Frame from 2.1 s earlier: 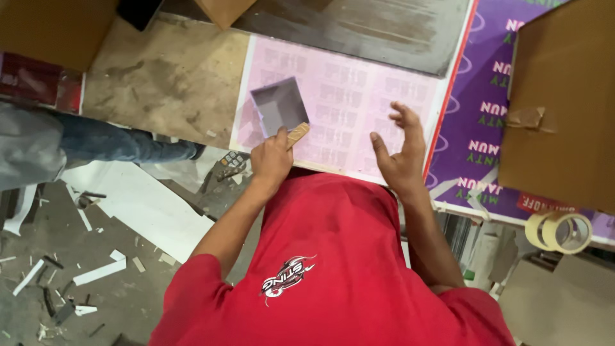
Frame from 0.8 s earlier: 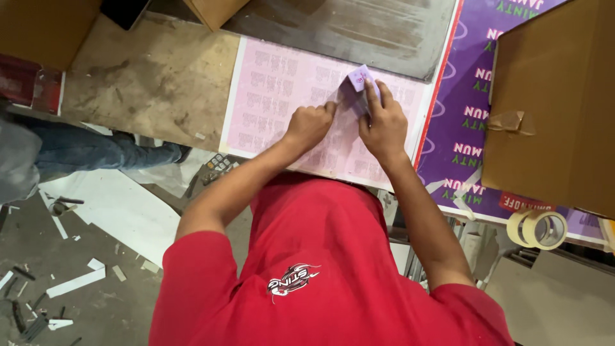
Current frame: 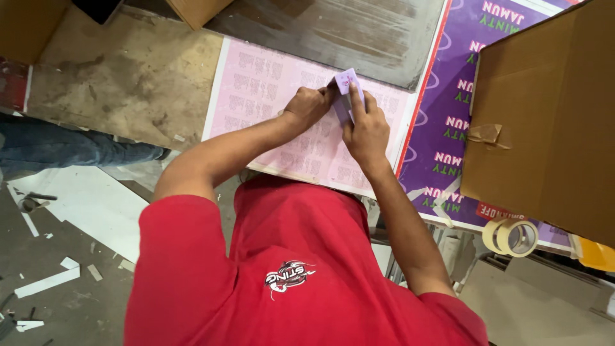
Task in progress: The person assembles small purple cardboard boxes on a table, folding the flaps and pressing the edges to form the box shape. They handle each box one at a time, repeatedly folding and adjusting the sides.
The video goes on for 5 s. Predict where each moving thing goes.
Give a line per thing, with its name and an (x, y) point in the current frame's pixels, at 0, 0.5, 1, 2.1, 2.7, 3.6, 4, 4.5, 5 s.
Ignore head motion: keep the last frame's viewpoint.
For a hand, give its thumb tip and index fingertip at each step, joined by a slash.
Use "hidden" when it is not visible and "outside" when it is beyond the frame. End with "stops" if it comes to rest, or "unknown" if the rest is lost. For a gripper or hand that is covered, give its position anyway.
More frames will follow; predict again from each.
small purple cardboard box: (345, 95) (343, 97) (343, 97) (341, 97) (345, 119) (347, 120) (345, 120) (340, 127) (335, 123)
flat wooden stick: (327, 92) (324, 93) hidden hidden (322, 133) (324, 133) (319, 98) (326, 94) (347, 150)
left hand: (325, 90)/(328, 80) (323, 100)/(325, 92) (328, 111)/(336, 103) (331, 118)/(339, 110) (321, 139)/(327, 132) (324, 137)/(333, 125) (317, 100)/(326, 94) (323, 99)/(328, 84) (338, 152)/(354, 140)
right hand: (351, 121)/(353, 83) (354, 124)/(353, 84) (352, 122)/(353, 85) (344, 118)/(351, 86) (369, 119)/(398, 99) (324, 150)/(340, 145) (323, 151)/(335, 146) (353, 147)/(342, 149) (348, 150)/(339, 147)

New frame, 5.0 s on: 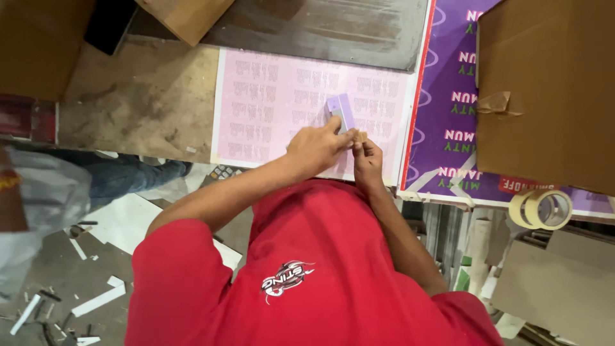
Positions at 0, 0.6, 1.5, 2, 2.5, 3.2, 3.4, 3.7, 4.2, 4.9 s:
small purple cardboard box: (339, 114) (340, 117) (338, 108) (491, 104) hidden hidden hidden hidden hidden hidden
small purple cardboard box: hidden (179, 92) (179, 92) (179, 92) (214, 100) (322, 113) (329, 116) (345, 109) (364, 112) (357, 115)
flat wooden stick: (353, 139) (336, 93) (347, 113) (239, 111) (245, 115) (329, 152) (347, 151) (351, 149) (341, 114) (353, 147)
left hand: (344, 142)/(358, 129) (328, 103)/(342, 86) (337, 117)/(346, 103) (245, 116)/(227, 97) (243, 121)/(243, 114) (326, 146)/(326, 144) (344, 147)/(343, 146) (348, 147)/(343, 143) (331, 120)/(330, 117) (336, 149)/(341, 143)
right hand: (356, 140)/(346, 138) (354, 134)/(346, 131) (352, 127)/(342, 128) (480, 173)/(476, 169) unknown

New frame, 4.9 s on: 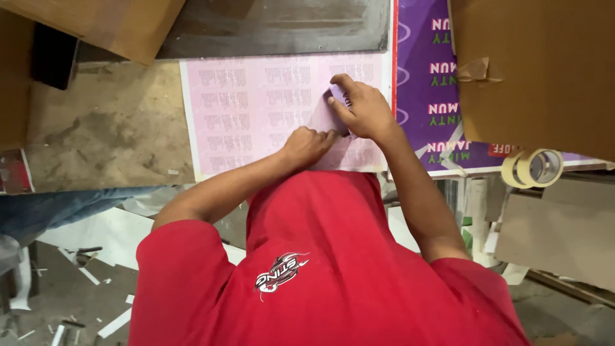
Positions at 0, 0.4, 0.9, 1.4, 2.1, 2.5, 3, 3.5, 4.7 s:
small purple cardboard box: (338, 106) (347, 101) (347, 96) (357, 93) (360, 96) (361, 92) (359, 94) (356, 96) (356, 91)
flat wooden stick: (340, 136) (308, 108) (317, 90) (332, 112) (354, 125) (344, 106) (308, 98) (324, 74) (308, 43)
left hand: (323, 141)/(327, 134) (305, 117)/(298, 120) (316, 96)/(313, 87) (324, 119)/(320, 114) (344, 128)/(346, 123) (343, 112)/(346, 105) (305, 104)/(308, 91) (325, 80)/(331, 62) (311, 47)/(314, 41)
right hand: (333, 100)/(336, 82) (382, 76)/(401, 60) (367, 109)/(383, 95) (367, 87)/(366, 54) (354, 83)/(358, 60) (357, 82)/(360, 59) (357, 109)/(374, 84) (329, 127)/(345, 119) (336, 118)/(343, 114)

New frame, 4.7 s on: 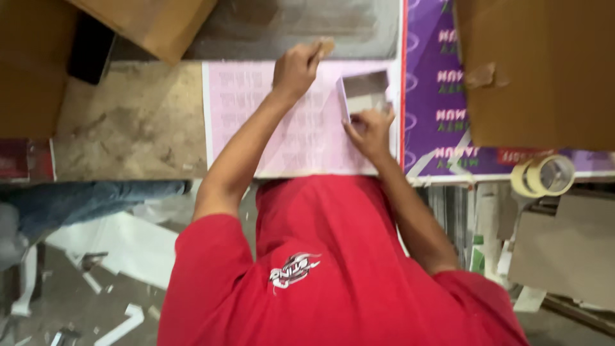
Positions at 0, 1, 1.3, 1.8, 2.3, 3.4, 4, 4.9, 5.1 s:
small purple cardboard box: (365, 96) (338, 117) (334, 120) (361, 103) hidden hidden hidden hidden hidden
small purple cardboard box: hidden hidden hidden hidden hidden (212, 128) (321, 108) (346, 93) (347, 93)
flat wooden stick: (321, 50) (345, 117) (332, 97) (273, 81) (267, 91) (284, 121) (293, 99) (326, 100) (326, 96)
left hand: (324, 53)/(326, 48) (336, 122)/(345, 109) (329, 112)/(342, 98) (268, 88)/(274, 71) (260, 101)/(260, 85) (275, 135)/(256, 114) (298, 110)/(282, 97) (318, 111)/(315, 105) (322, 104)/(314, 98)
right hand: (345, 122)/(352, 118) (349, 138)/(345, 138) (344, 137)/(340, 136) (378, 147)/(377, 143) outside (353, 131)/(356, 111) (333, 128)/(349, 102) (351, 123)/(345, 73) (354, 124)/(343, 75)

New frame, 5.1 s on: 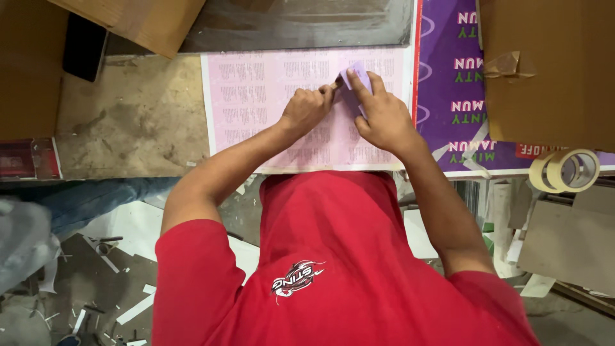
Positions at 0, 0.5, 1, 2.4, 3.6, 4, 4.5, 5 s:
small purple cardboard box: (355, 86) (354, 85) (356, 85) (354, 98) (356, 93) (341, 108) (345, 101) (344, 95)
flat wooden stick: (333, 86) (336, 84) (339, 80) (325, 81) (322, 93) (343, 102) (334, 85) (364, 116)
left hand: (328, 94)/(320, 89) (331, 98)/(330, 89) (337, 97)/(337, 92) (323, 84)/(326, 68) (320, 100)/(322, 83) (336, 112)/(345, 95) (331, 101)/(336, 80) (356, 123)/(361, 106)
right hand: (362, 118)/(351, 67) (361, 115)/(352, 69) (362, 114)/(353, 70) (340, 135)/(362, 119) (354, 121)/(354, 117) (350, 130)/(345, 125) (358, 120)/(353, 115) (360, 117)/(354, 116)

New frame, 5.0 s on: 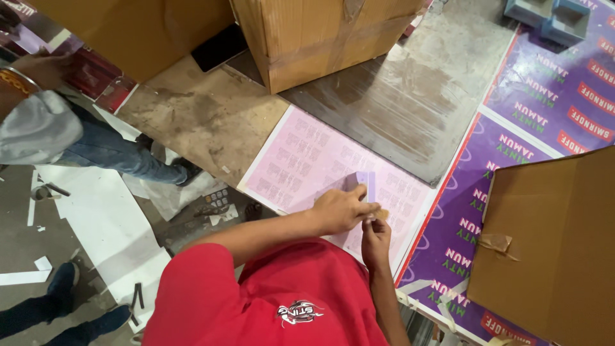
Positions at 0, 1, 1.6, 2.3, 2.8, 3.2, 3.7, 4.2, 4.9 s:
small purple cardboard box: (363, 191) (360, 195) (354, 194) (360, 198) (371, 203) (371, 204) (370, 203) (370, 207) (580, 272)
flat wooden stick: (376, 213) (362, 166) (372, 222) (366, 185) (314, 155) stops
left hand: (367, 216)/(378, 205) (352, 169)/(365, 162) (364, 223)/(374, 211) (356, 189)/(373, 181) (316, 159)/(311, 145) (318, 159)/(310, 146) (317, 160)/(309, 148) (318, 160)/(310, 148) (313, 162)/(306, 150)
right hand: (365, 216)/(360, 213) (362, 218)/(359, 212) (355, 222)/(351, 217) (359, 217)/(357, 210) (352, 225)/(357, 218) (352, 218)/(353, 216) (352, 218)/(353, 219) (352, 222)/(353, 222) (536, 304)/(542, 300)

